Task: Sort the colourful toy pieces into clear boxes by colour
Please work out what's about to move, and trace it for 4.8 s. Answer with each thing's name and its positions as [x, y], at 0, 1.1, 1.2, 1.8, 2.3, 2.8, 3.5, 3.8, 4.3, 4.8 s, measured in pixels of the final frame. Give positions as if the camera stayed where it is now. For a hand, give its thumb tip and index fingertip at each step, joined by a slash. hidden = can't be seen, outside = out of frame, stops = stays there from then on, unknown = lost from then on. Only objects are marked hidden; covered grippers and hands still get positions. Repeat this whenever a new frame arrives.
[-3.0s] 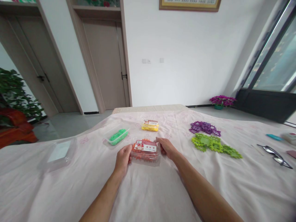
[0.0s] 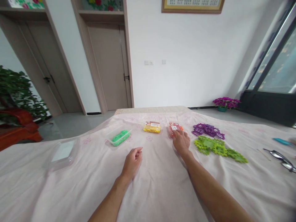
clear lid with white-backed label: [63, 151] [63, 151] [63, 151] [60, 154] [79, 161] [122, 170] [155, 158] [164, 142] [176, 135] [230, 130]
clear plastic box: [63, 159] [63, 159] [63, 159] [63, 159] [63, 159] [63, 159] [63, 159] [78, 168] [137, 165] [145, 165]
left hand: [141, 155]/[142, 149] [87, 149]/[76, 144] [86, 150]/[74, 146] [75, 155]/[61, 151] [82, 166]/[77, 159] [118, 178]/[119, 164] [125, 175]/[123, 154] [84, 175]/[86, 170] [152, 168]/[150, 160] unknown
right hand: [175, 136]/[173, 131] [173, 148]/[171, 142] [173, 148]/[171, 142] [173, 148]/[171, 145] [173, 149]/[170, 145] [173, 149]/[170, 145] [167, 156]/[159, 150] [168, 148]/[166, 143] [178, 141]/[174, 140] [241, 139]/[236, 135]

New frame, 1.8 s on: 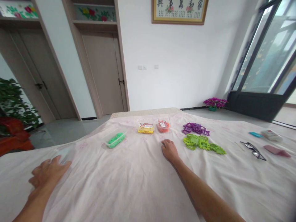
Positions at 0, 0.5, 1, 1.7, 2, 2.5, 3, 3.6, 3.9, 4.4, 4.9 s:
clear lid with white-backed label: [59, 157] [78, 161] [116, 163] [145, 154] [153, 140] [163, 133] [209, 127] [196, 142] [197, 133] [180, 142] [170, 132]
clear plastic box: [63, 161] [63, 161] [63, 161] [63, 161] [76, 169] [131, 162] [138, 162] [138, 162] [138, 162] [137, 158] [135, 153]
pile of lime green toy pieces: [203, 144] [203, 144] [203, 144] [203, 144] [203, 144] [203, 144] [203, 144] [189, 145] [184, 149] [175, 147] [159, 143]
left hand: [72, 158]/[58, 155] [79, 168]/[75, 162] [113, 174]/[114, 162] [120, 172]/[118, 154] [82, 175]/[83, 171] [144, 163]/[143, 157] unknown
right hand: [164, 146]/[162, 143] [164, 146]/[162, 144] [164, 146]/[161, 143] [158, 153]/[151, 148] [158, 145]/[157, 141] [166, 139]/[164, 138] [218, 133]/[215, 131] [199, 143]/[192, 139] [205, 141]/[202, 136] [187, 148]/[182, 144] [179, 139]/[173, 134]

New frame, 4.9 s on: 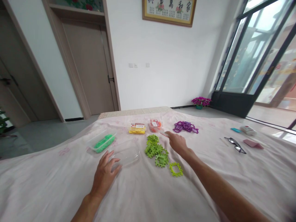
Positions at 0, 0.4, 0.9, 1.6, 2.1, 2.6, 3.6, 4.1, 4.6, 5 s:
clear lid with white-backed label: [163, 133] [161, 134] [166, 158] [153, 131] [159, 140] [156, 141] stops
lime green square frame piece: [176, 170] [176, 170] [171, 166] [160, 150] [160, 150] [160, 149] [121, 162] [121, 162] [121, 162] hidden
lime green gear piece with holes: hidden hidden hidden hidden hidden hidden [146, 147] [144, 140] [126, 157] [126, 157]
left hand: [119, 165]/[119, 161] [118, 164]/[118, 160] [118, 164]/[118, 160] [118, 164]/[118, 159] [118, 163]/[119, 160] [117, 165]/[118, 167] [123, 169]/[125, 163] stops
right hand: [171, 139]/[165, 134] [171, 137]/[167, 135] [174, 151]/[169, 150] [163, 133]/[160, 131] [167, 150]/[160, 138] [160, 147]/[160, 147] [145, 149]/[146, 145] [146, 136]/[148, 136] [149, 145]/[147, 143] [153, 152]/[151, 147]

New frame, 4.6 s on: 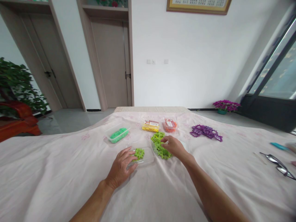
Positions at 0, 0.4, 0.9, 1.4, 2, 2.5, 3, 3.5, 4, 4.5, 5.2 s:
solid lime green gear piece: hidden hidden hidden hidden hidden hidden hidden hidden [165, 150] [165, 153] [142, 147]
left hand: [135, 164]/[137, 160] [135, 163]/[137, 160] [135, 163]/[137, 159] [135, 163]/[137, 160] [135, 164]/[138, 159] [135, 163]/[138, 160] [138, 164]/[139, 155] [134, 159]/[136, 154] [133, 159]/[135, 157] [133, 160]/[135, 159] [135, 163]/[136, 147]
right hand: [163, 145]/[161, 142] [167, 153]/[164, 147] [163, 151]/[161, 146] [161, 138]/[162, 136] [161, 143]/[161, 139] [158, 146]/[158, 142] [161, 136]/[161, 134] [166, 141]/[163, 139] [168, 153]/[168, 146] [168, 162]/[164, 149] [152, 145]/[148, 139]

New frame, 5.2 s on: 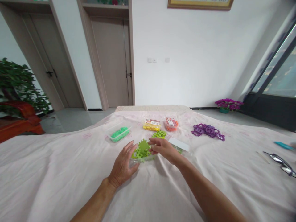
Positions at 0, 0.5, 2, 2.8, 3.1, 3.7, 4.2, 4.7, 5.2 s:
solid lime green gear piece: [144, 146] [138, 151] [138, 151] [138, 151] [138, 151] [138, 151] [138, 151] [138, 151] hidden
solid lime green gear piece: hidden [170, 152] hidden [168, 152] [163, 139] [148, 146] stops
left hand: [137, 162]/[137, 146] [139, 162]/[140, 158] [138, 161]/[138, 162] [137, 161]/[137, 162] [137, 161]/[138, 162] [137, 161]/[139, 160] [133, 155]/[134, 146] [135, 156]/[133, 143] [140, 163]/[141, 148]
right hand: [153, 144]/[149, 138] [174, 145]/[170, 145] [153, 147]/[149, 149] [171, 154]/[170, 146] [165, 139]/[166, 137] [165, 141]/[165, 138] [161, 146]/[164, 139] [162, 135]/[164, 137] [161, 138]/[160, 133]

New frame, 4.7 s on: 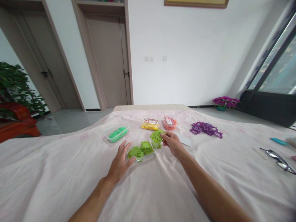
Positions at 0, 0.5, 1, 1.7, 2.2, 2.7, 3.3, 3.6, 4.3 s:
left hand: [133, 157]/[131, 143] [138, 163]/[139, 148] [134, 155]/[136, 152] [131, 143]/[134, 141] [136, 154]/[135, 151] [139, 160]/[140, 153] [138, 159]/[139, 149] [139, 161]/[143, 153] [139, 160]/[142, 153]
right hand: [160, 135]/[162, 136] [159, 137]/[158, 133] [165, 143]/[161, 139] [164, 143]/[160, 141] [161, 142]/[160, 142] [160, 141]/[161, 141] [152, 139]/[151, 140] [161, 139]/[158, 137] [162, 135]/[161, 129]

